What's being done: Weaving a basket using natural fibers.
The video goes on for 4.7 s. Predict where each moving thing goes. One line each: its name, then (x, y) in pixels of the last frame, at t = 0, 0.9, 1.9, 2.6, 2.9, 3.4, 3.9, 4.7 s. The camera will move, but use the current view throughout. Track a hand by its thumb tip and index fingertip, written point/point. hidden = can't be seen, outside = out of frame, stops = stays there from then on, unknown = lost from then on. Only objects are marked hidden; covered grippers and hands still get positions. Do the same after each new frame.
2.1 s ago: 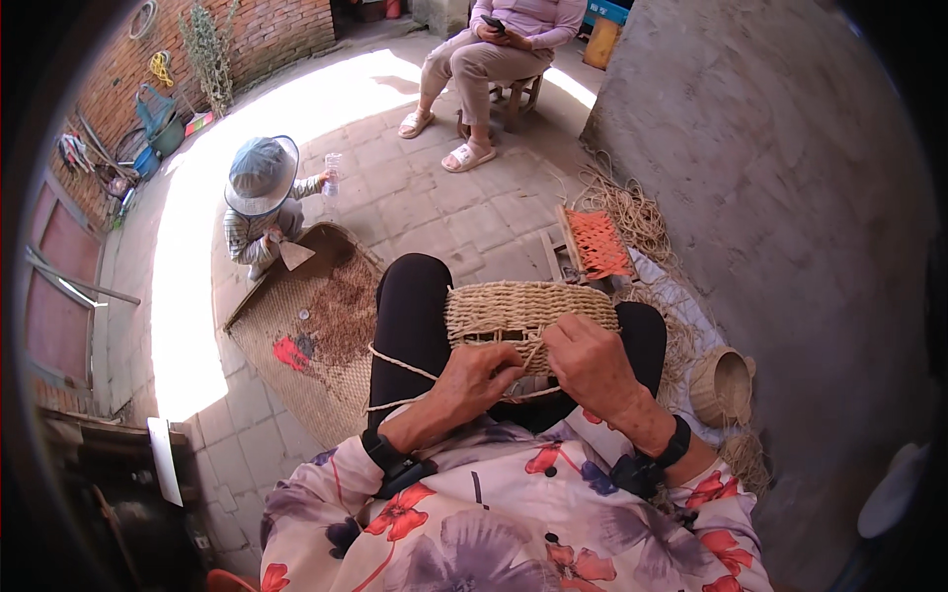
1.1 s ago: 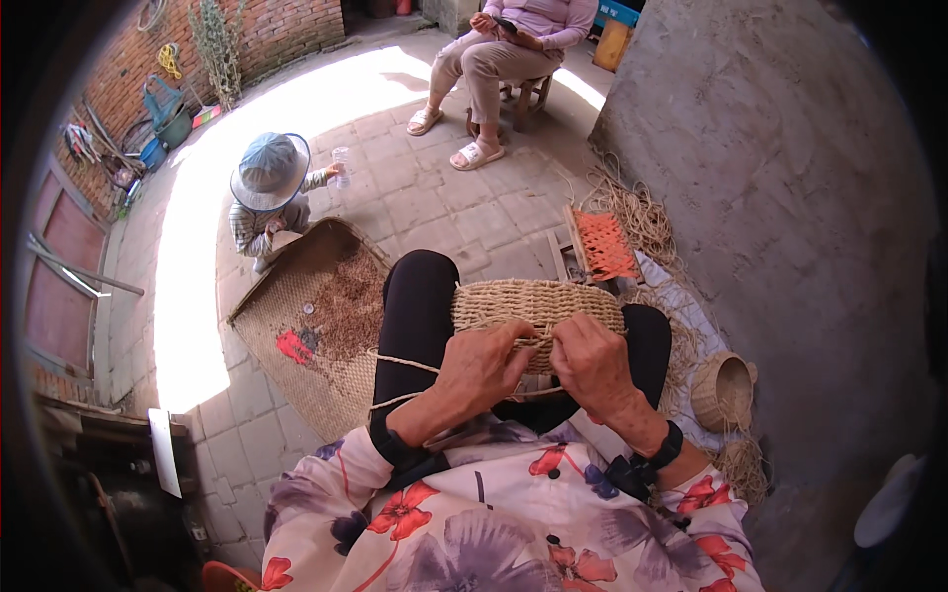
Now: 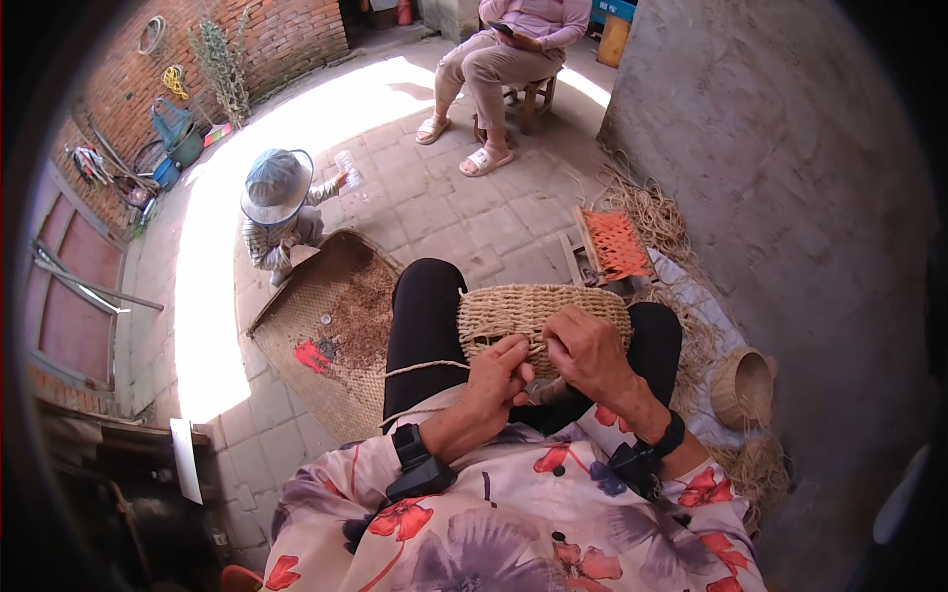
twisted fiber cord: (452, 364) (479, 349) (530, 332) (454, 361) (439, 362) (446, 356) (447, 354) (509, 427)
left hand: (524, 342)/(533, 345) (482, 343)/(490, 335) (523, 342)/(526, 331) (539, 352)/(551, 340) (531, 349)/(534, 339) (550, 348)/(554, 334) (554, 349)/(559, 335) (478, 317)/(478, 308)
right hand: (553, 339)/(555, 333) (526, 360)/(518, 343) (592, 348)/(591, 343) (584, 352)/(586, 348) (558, 346)/(564, 346) (573, 342)/(578, 342) (581, 347)/(570, 343) (558, 313)/(551, 299)

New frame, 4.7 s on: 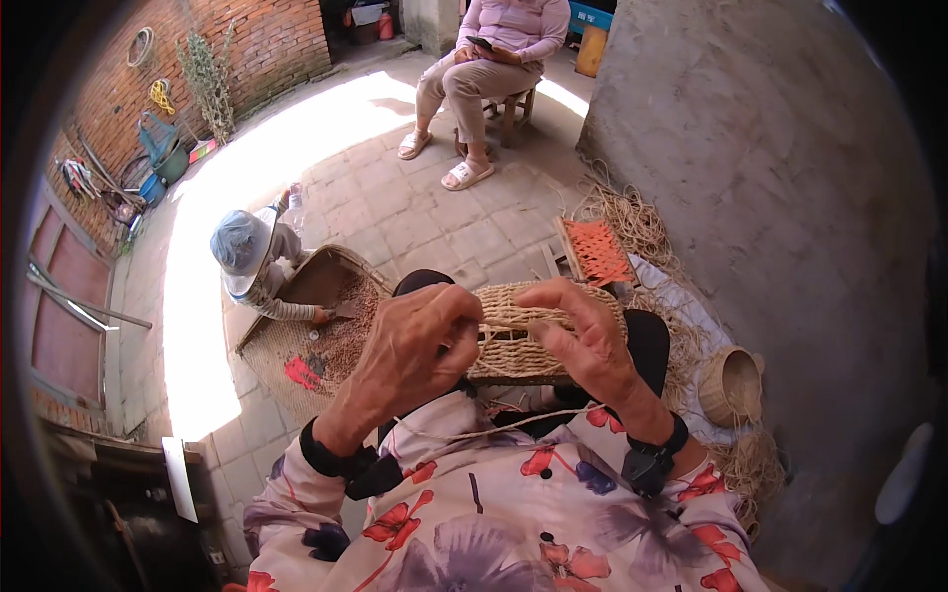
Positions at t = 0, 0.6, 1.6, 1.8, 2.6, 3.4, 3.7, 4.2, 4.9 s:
twisted fiber cord: (496, 429) (420, 340) (419, 340) (423, 336) (433, 344) (387, 360) (424, 340) (493, 396) (498, 398)
left hand: (460, 326)/(460, 317) (493, 346)/(497, 336) (521, 350)/(523, 343) (522, 349)/(520, 345) (356, 341)/(355, 336) (272, 380)/(267, 389) (366, 371)/(359, 373) (528, 397)/(527, 392) (483, 345)/(487, 315)
right hand: (536, 318)/(529, 305) (545, 342)/(545, 339) (544, 353)/(536, 350) (541, 352)/(535, 347) (636, 316)/(631, 313) (635, 316)/(630, 313) (628, 312)/(632, 303) (525, 411)/(494, 386) (517, 351)/(506, 334)

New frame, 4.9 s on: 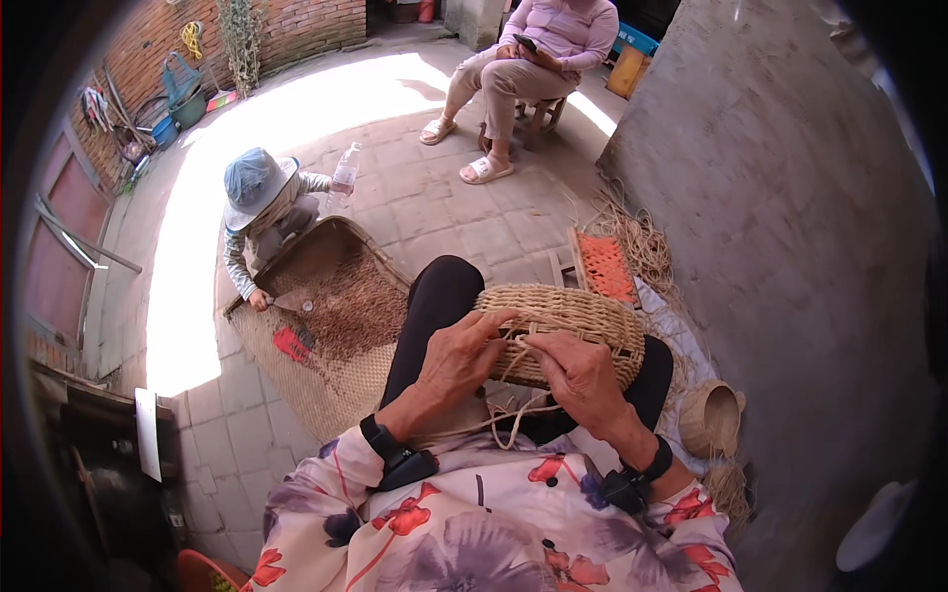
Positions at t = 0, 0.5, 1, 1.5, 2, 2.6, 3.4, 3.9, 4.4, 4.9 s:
woven straw basket: (557, 334) (554, 337) (552, 339) (567, 331) (573, 328) (561, 333) (553, 341) (541, 338) (584, 336) (546, 337)
twisted fiber cord: (511, 400) (512, 392) (513, 391) (508, 420) (495, 421) (502, 387) (573, 392) (602, 385) (609, 312) (592, 326)
left hand: (502, 344)/(512, 315) (502, 335)/(504, 327) (508, 342)/(510, 332) (493, 360)/(478, 348) (463, 326)/(467, 342) (466, 321)/(462, 322) (549, 333)/(544, 337) (601, 344)/(592, 337) (608, 316)/(601, 315) (581, 328)/(580, 322)
right hand: (540, 356)/(532, 337) (531, 348)/(531, 339) (540, 350)/(537, 337) (495, 348)/(497, 338) (469, 345)/(478, 325) (582, 297)/(592, 280) (623, 318)/(613, 318) (623, 319)/(621, 318) (625, 334)/(627, 316) (605, 336)/(600, 326)

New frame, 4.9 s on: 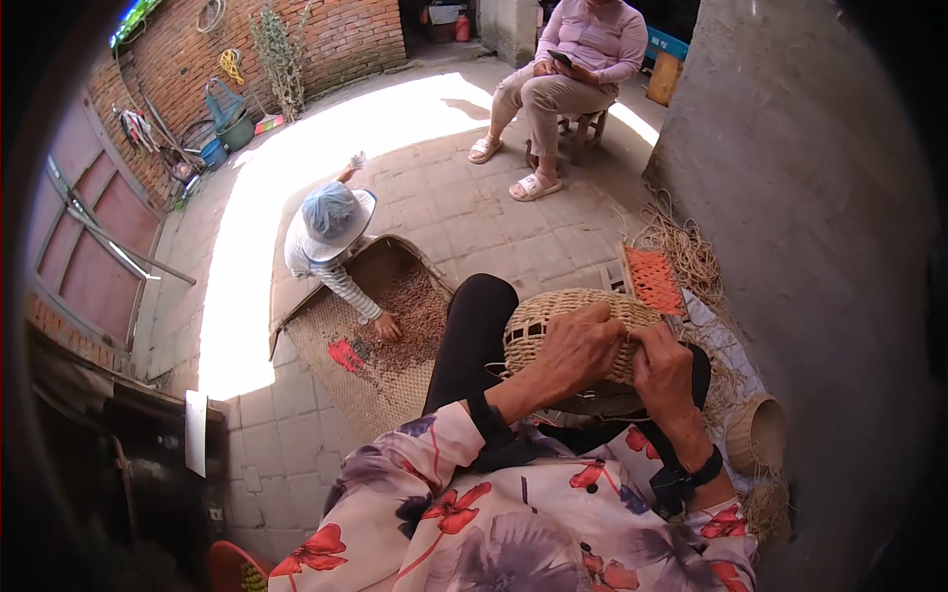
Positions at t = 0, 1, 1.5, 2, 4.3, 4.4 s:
twisted fiber cord: (627, 337) (647, 398) (595, 321) (591, 330) (453, 316) (440, 321)
left hand: (616, 339)/(615, 334) (586, 315)/(583, 305) (573, 322)/(572, 314) (581, 334)/(581, 328) (408, 304)/(406, 301) (375, 304)/(375, 301)
right hand: (640, 347)/(634, 337) (665, 317)/(667, 296) (613, 331)/(614, 320) (601, 341)/(598, 334) (674, 328)/(670, 323) (677, 327)/(673, 322)

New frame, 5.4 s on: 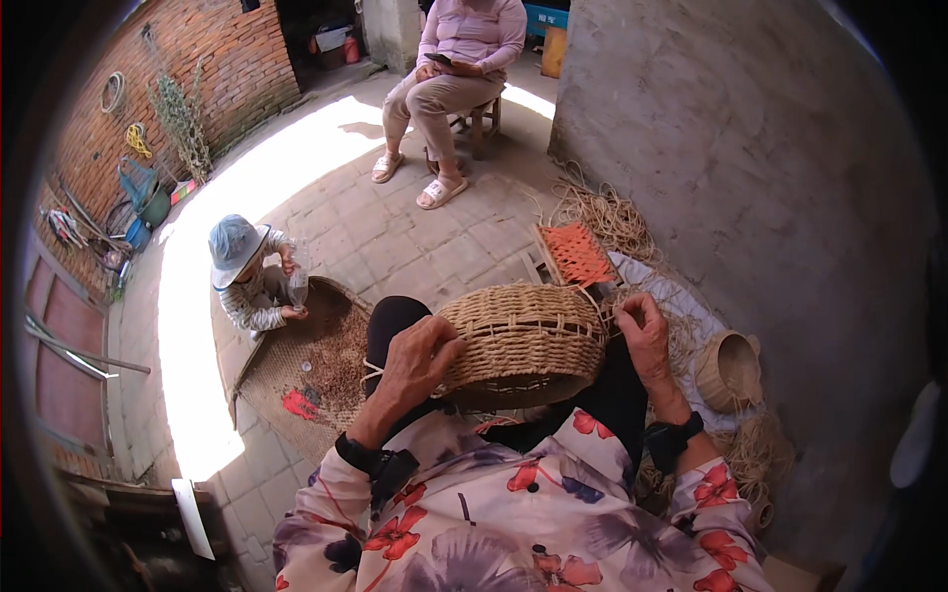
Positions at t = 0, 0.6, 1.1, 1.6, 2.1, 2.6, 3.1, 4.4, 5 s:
woven straw basket: (520, 343) (513, 345) (505, 348) (500, 348) (500, 345) (505, 346) (516, 343) (510, 359) (504, 358)
twisted fiber cord: (595, 306) (609, 306) (611, 312) (529, 361) (521, 410) (458, 400) (488, 394) (505, 437) (529, 402)
left hand: (461, 346)/(450, 341) (447, 341)/(446, 335) (430, 333)/(425, 331) (492, 347)/(484, 331) (462, 364)/(458, 361) (463, 349)/(462, 344) (493, 347)/(498, 338) (529, 364)/(522, 359) (526, 355)/(517, 346)
right hand: (618, 311)/(622, 310) (639, 319)/(638, 316) (638, 317)/(637, 313) (554, 334)/(538, 325) (545, 329)/(534, 321) (503, 342)/(505, 339) (505, 346)/(515, 346) (550, 350)/(542, 349) (555, 337)/(555, 322)

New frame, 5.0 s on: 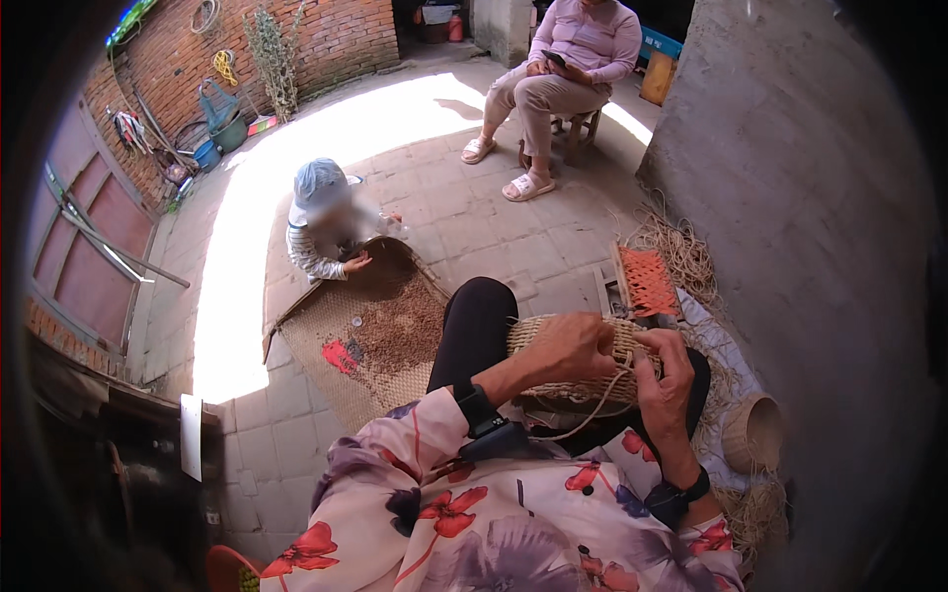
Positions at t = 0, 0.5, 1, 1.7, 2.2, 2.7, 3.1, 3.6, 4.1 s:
twisted fiber cord: (595, 407) (593, 412) (581, 427) (565, 436) (564, 438) (523, 427) (456, 357) (528, 356) (487, 351)
left hand: (603, 362)/(595, 351) (568, 353)/(561, 346) (563, 361)/(565, 355) (567, 365)/(577, 353) (577, 358)/(575, 356) (537, 339)/(528, 334) (313, 348)/(311, 342) (517, 366)/(511, 362) (434, 346)/(428, 343)
right hand: (638, 351)/(641, 337) (610, 358)/(611, 350) (598, 361)/(601, 360) (586, 359)/(586, 352) (596, 358)/(600, 345) (638, 351)/(644, 328) (679, 361)/(681, 353) (675, 359)/(673, 355) (678, 352)/(679, 347)

